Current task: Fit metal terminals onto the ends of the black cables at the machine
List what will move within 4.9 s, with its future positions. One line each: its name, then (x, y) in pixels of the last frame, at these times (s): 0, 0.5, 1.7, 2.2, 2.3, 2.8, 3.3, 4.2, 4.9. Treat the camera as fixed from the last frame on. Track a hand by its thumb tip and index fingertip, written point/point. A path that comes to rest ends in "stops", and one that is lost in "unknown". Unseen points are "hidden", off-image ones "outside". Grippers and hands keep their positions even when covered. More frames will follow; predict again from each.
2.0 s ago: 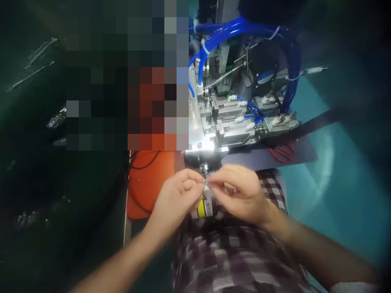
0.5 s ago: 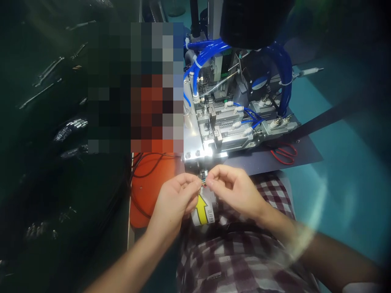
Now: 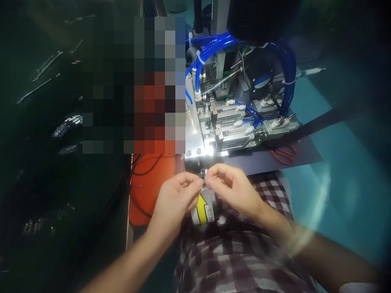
black cable with stripped wire ends: (203, 182) (202, 181) (206, 175) (207, 171) stops
left hand: (203, 180)/(200, 190) (201, 180)/(200, 185) (195, 185)/(205, 177) (196, 180)/(204, 173) stops
right hand: (205, 180)/(207, 183) (202, 182)/(206, 186) (209, 169)/(216, 179) (210, 167)/(214, 176) (211, 167)/(214, 176) (211, 167)/(213, 175) (210, 167)/(213, 175) (211, 169)/(213, 176) (211, 167)/(212, 171)

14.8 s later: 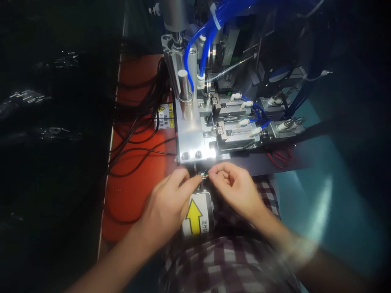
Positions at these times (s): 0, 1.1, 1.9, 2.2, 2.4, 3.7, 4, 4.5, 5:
black cable with stripped wire ends: (204, 176) (203, 177) (203, 176) (204, 176) (204, 177) (202, 175) (200, 178) (200, 179) (175, 184)
left hand: (188, 187)/(201, 177) (188, 187)/(200, 178) (187, 186)/(201, 179) (187, 186)/(201, 177) (190, 187)/(201, 179) (187, 186)/(199, 178) (181, 186)/(194, 180) (179, 190)/(191, 182) (158, 187)/(165, 186)

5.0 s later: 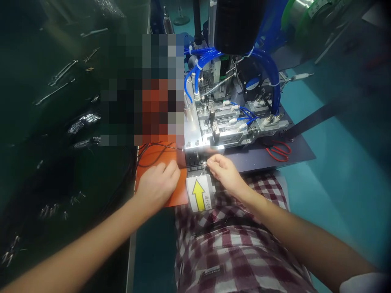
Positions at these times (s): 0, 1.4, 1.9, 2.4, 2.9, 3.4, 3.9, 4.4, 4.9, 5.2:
black cable with stripped wire ends: (183, 168) (166, 151) (97, 210) hidden hidden hidden hidden hidden hidden hidden
black cable with stripped wire ends: hidden hidden hidden hidden (199, 225) (195, 196) (202, 174) (201, 180) (203, 177) (204, 176)
left hand: (171, 171)/(176, 172) (164, 166)/(174, 157) (87, 220)/(98, 213) (89, 215)/(108, 199) (161, 228)/(171, 205) (191, 207)/(198, 202) (201, 178)/(204, 168) (202, 179)/(205, 174) (202, 176)/(202, 181) (204, 178)/(203, 180)
right hand: (206, 161)/(213, 168) (236, 223)/(247, 230) unknown

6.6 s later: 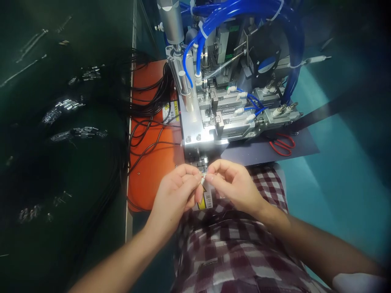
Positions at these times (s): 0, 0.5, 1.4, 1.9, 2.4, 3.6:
left hand: (201, 175)/(200, 181) (201, 177)/(201, 182) (207, 178)/(205, 186) (207, 179)/(205, 188) (207, 178)/(204, 186) (207, 179)/(203, 189)

